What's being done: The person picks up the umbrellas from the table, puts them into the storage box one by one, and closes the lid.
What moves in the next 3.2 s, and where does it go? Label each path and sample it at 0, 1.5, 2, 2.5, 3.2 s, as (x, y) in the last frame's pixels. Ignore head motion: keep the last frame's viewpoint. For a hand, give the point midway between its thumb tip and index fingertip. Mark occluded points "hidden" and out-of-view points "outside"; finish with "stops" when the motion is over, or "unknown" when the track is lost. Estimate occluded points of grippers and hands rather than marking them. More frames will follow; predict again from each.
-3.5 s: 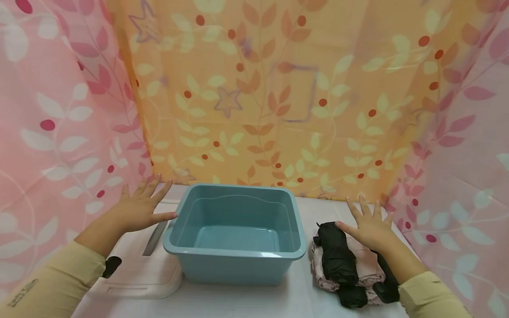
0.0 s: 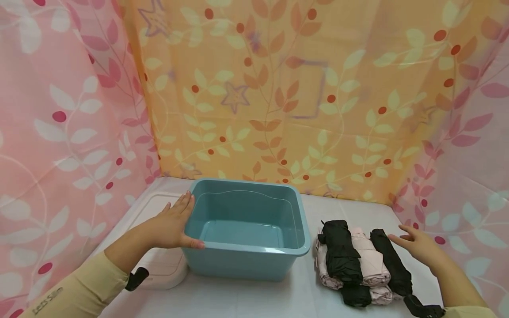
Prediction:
slim black folded umbrella: (391, 261) (391, 261) (394, 258) (380, 235) (357, 200)
right hand: (396, 232) (387, 260) (391, 256) unknown

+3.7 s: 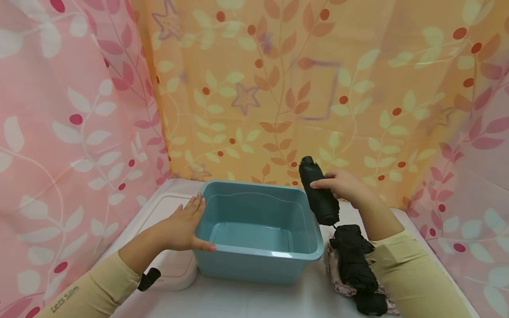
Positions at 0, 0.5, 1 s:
slim black folded umbrella: hidden (282, 193) (262, 194)

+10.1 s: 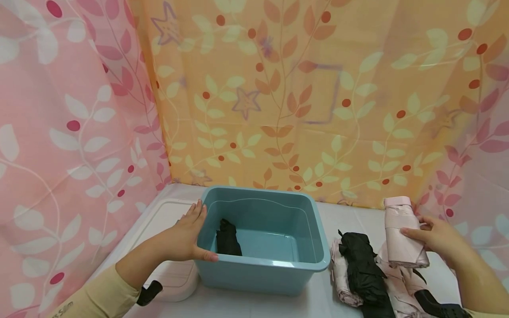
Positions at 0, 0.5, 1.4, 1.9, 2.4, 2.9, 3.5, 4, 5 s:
pink folded umbrella: (404, 232) (388, 209) (297, 189) (264, 203) (252, 220) (252, 226) (253, 236) (246, 239) (249, 244)
right hand: (407, 229) (390, 205) (298, 187) (262, 199) (250, 215) (249, 223) (250, 235) (245, 241) (250, 232)

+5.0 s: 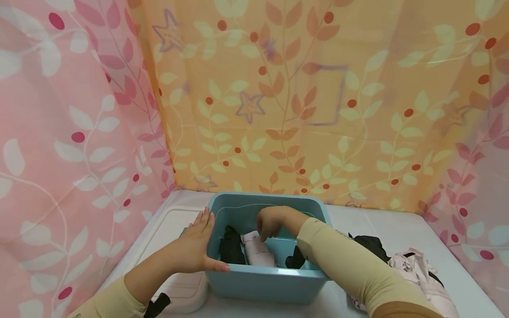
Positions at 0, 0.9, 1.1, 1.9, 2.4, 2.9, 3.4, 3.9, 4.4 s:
thick black folded umbrella: (372, 249) (372, 249) (372, 249) (372, 249) (372, 249) (372, 249) (375, 270) (373, 268) (376, 244)
right hand: (259, 238) (299, 198) (324, 201) (393, 253) (382, 263) (378, 263) (376, 262) (372, 258) (377, 230)

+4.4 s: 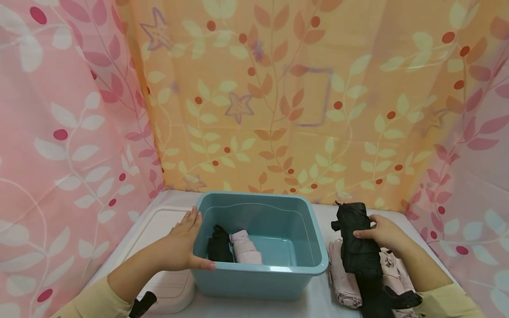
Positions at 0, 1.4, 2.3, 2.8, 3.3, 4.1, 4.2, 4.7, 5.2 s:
thick black folded umbrella: (359, 240) (269, 205) (269, 233) (258, 242) (262, 239) (269, 248) stops
right hand: (360, 228) (267, 198) (263, 227) (255, 240) (258, 235) (265, 215) (266, 214) (278, 207) (318, 203)

